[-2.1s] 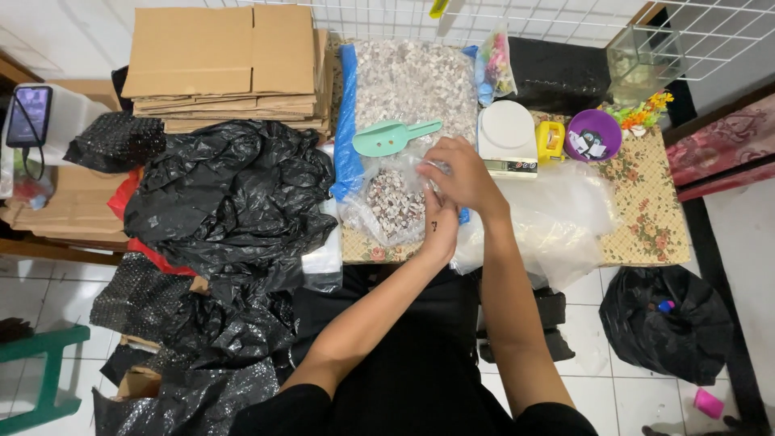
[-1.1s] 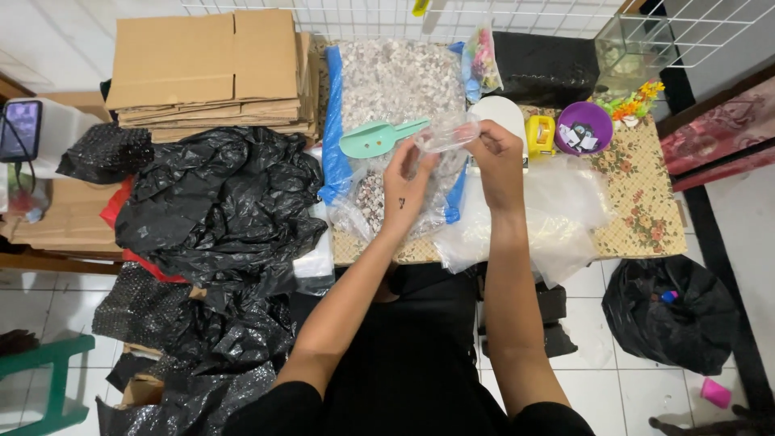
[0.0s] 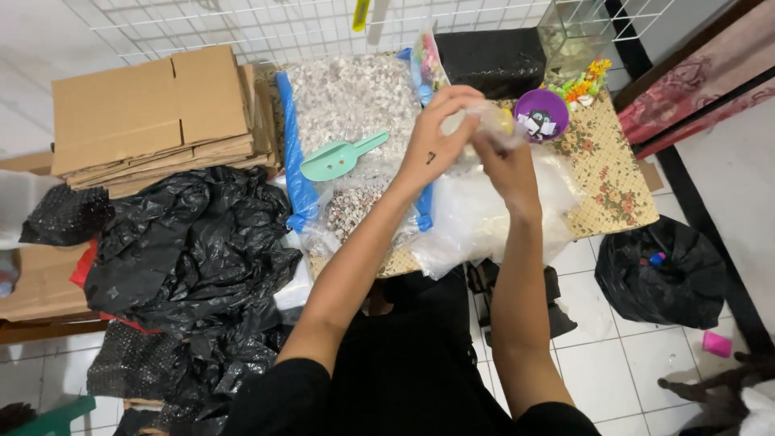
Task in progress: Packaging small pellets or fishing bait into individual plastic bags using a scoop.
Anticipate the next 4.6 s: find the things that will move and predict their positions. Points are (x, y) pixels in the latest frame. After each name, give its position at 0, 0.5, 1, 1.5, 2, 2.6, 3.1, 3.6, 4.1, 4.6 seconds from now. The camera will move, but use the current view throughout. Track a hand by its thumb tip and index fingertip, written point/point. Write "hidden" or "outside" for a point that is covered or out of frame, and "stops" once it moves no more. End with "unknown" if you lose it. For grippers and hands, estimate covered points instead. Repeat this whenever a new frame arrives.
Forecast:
small clear plastic bag of pellets: (487, 125) (476, 95) (481, 98) (481, 98) (474, 95) (408, 166) (386, 186) (385, 187) (375, 189) (373, 187)
left hand: (478, 113)/(488, 102) (384, 154)/(385, 136) (385, 160)/(390, 147) (387, 161)/(395, 151) (385, 167)/(393, 158) (432, 189)/(412, 174) (422, 190)/(424, 186) (420, 191)/(419, 195) (413, 192)/(412, 206) (408, 191)/(414, 205)
right hand: (475, 134)/(477, 150) (480, 89)/(474, 104) (502, 122)/(518, 115) (501, 133)/(515, 121) (469, 109)/(469, 108) (425, 159)/(425, 158) (401, 184)/(392, 163) (396, 185)/(389, 167) (381, 175)/(373, 168) (376, 174)/(370, 172)

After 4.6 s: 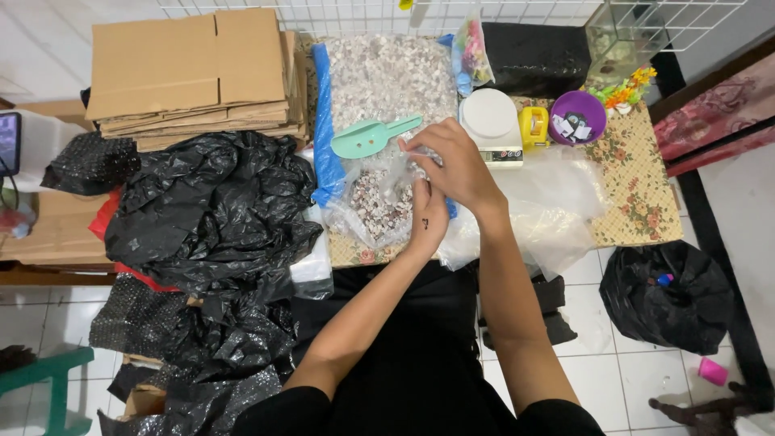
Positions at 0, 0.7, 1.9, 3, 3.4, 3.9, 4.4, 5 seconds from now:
small clear plastic bag of pellets: (406, 167) (405, 165) (503, 121) (523, 85) (523, 85) (529, 82) (471, 135) (417, 153)
left hand: (438, 176)/(442, 192) (436, 182)/(434, 165) (434, 144)/(440, 134) (423, 151)/(433, 141) (424, 150)/(433, 142) (417, 149)/(427, 143) (455, 172)/(444, 150) (436, 175)/(431, 158)
right hand: (412, 154)/(407, 151) (416, 151)/(408, 146) (517, 103)/(524, 108) (542, 109)/(581, 95) (533, 110)/(573, 97) (517, 94)/(534, 85) (478, 124)/(481, 129) (425, 169)/(432, 150)

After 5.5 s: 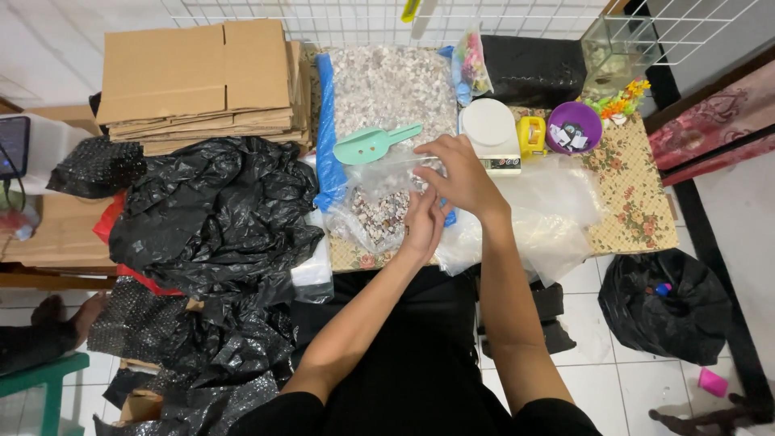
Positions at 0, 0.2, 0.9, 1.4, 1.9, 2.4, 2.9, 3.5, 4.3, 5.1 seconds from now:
small clear plastic bag of pellets: (406, 173) (402, 182) (404, 170) (401, 174) (411, 168) (454, 138) (497, 153) (527, 95) (521, 111) (521, 111)
left hand: (434, 187)/(430, 179) (438, 188)/(432, 177) (443, 182)/(430, 157) (444, 172)/(433, 142) (445, 183)/(439, 147) (465, 161)/(444, 151) (468, 154)/(470, 138) (422, 140)/(432, 135) (418, 145)/(428, 140) (331, 143)/(355, 136)
right hand: (417, 172)/(413, 153) (414, 179)/(410, 163) (414, 165)/(405, 152) (415, 166)/(404, 158) (425, 161)/(415, 153) (472, 143)/(471, 143) (504, 135)/(500, 137) (537, 83)/(533, 82) (572, 138)/(589, 129) (399, 147)/(405, 140)

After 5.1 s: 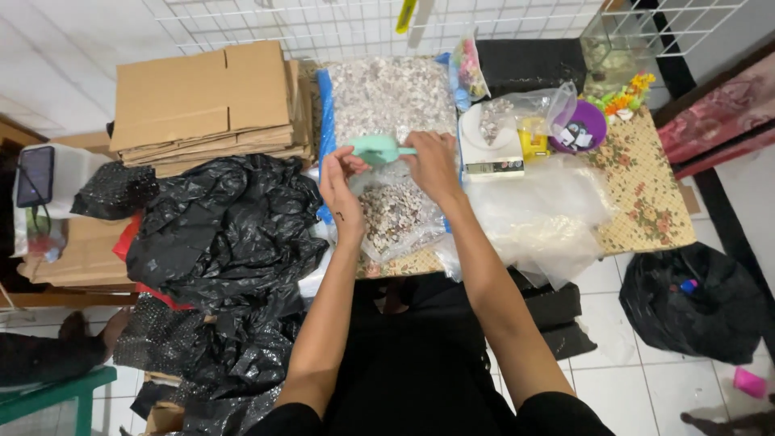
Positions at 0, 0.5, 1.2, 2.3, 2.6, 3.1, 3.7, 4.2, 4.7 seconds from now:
small clear plastic bag of pellets: (518, 115) (518, 115) (518, 115) (511, 117) (507, 123) (505, 135) (507, 133) (512, 128) (510, 127)
mint green plastic scoop: (380, 149) (597, 82) (408, 187) (589, 75) (580, 104) (580, 125) (573, 105) (570, 89) (554, 124)
left hand: (328, 158)/(352, 150) (473, 135)/(479, 130) (323, 116)/(331, 112) (489, 142)/(493, 129) (488, 133)/(488, 134) (497, 136)/(499, 132) (497, 143)/(499, 124) (502, 122)/(502, 113) (513, 116)/(502, 116)
right hand: (399, 156)/(404, 149) (582, 120)/(580, 120) (437, 189)/(429, 183) (553, 110)/(554, 113) (548, 132)/(548, 132) (541, 143)/(541, 137) (529, 129)/(533, 132) (512, 127)/(535, 123) (549, 148)/(550, 167)

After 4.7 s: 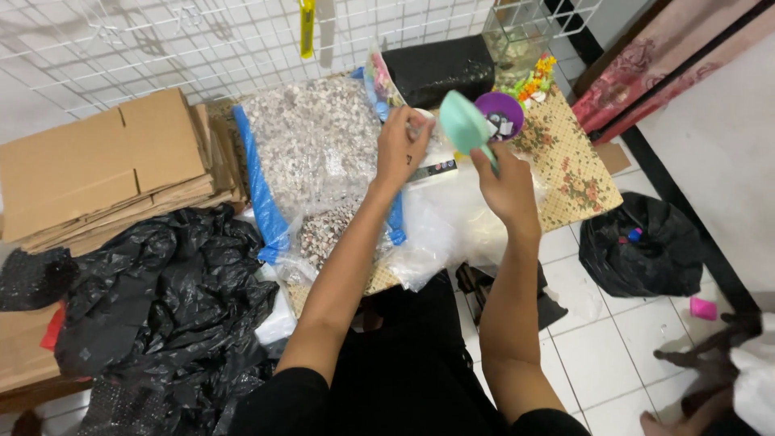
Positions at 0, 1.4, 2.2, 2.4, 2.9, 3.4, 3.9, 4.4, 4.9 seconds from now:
mint green plastic scoop: (467, 126) (456, 140) (449, 133) (446, 132) (444, 133) (457, 131) (482, 135) (498, 129) (482, 137)
left hand: (431, 122)/(421, 124) (441, 130)/(441, 120) (415, 147)/(417, 130) (413, 148)/(410, 129) (407, 147)/(404, 118) (418, 138)/(412, 140) (411, 138)/(408, 142) (421, 143)/(422, 144) (410, 142)/(431, 130)
right hand: (469, 149)/(476, 165) (463, 128)/(463, 111) (455, 138)/(463, 139) (463, 127)/(463, 137) (464, 127)/(468, 138) (487, 123)/(483, 140) (518, 130)/(503, 131) (539, 129)/(523, 128) (530, 130)/(511, 132)

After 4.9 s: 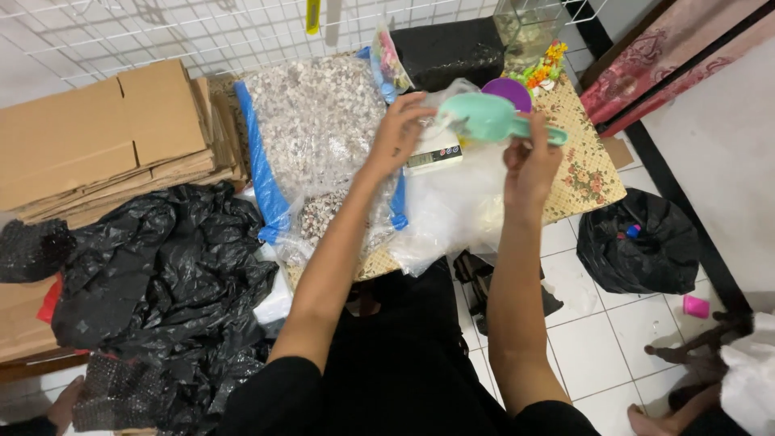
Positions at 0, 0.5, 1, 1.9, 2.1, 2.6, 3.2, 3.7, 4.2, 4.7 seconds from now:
small clear plastic bag of pellets: (443, 104) (436, 111) (436, 111) (436, 111) (436, 111) (436, 111) (436, 111) (436, 111) (436, 101) (306, 129)
mint green plastic scoop: (489, 119) (367, 188) (448, 152) (302, 168) (284, 146) (199, 64) (202, 42) (201, 36) stops
left hand: (416, 123)/(438, 110) (271, 131)/(284, 117) (301, 135)/(314, 127) (296, 184)/(301, 162) (264, 157)/(272, 137) (261, 146)/(275, 148) (264, 145)/(274, 137) (288, 144)/(293, 141) (318, 150)/(326, 146) (316, 149)/(314, 139)
right hand: (539, 114)/(519, 116) (373, 194)/(367, 184) (490, 146)/(473, 144) (298, 187)/(313, 153) (282, 161)/(304, 123) (207, 83)/(219, 41) (234, 79)/(235, 33) (388, 147)/(405, 125) (407, 121)/(425, 102) (334, 117)/(328, 134)

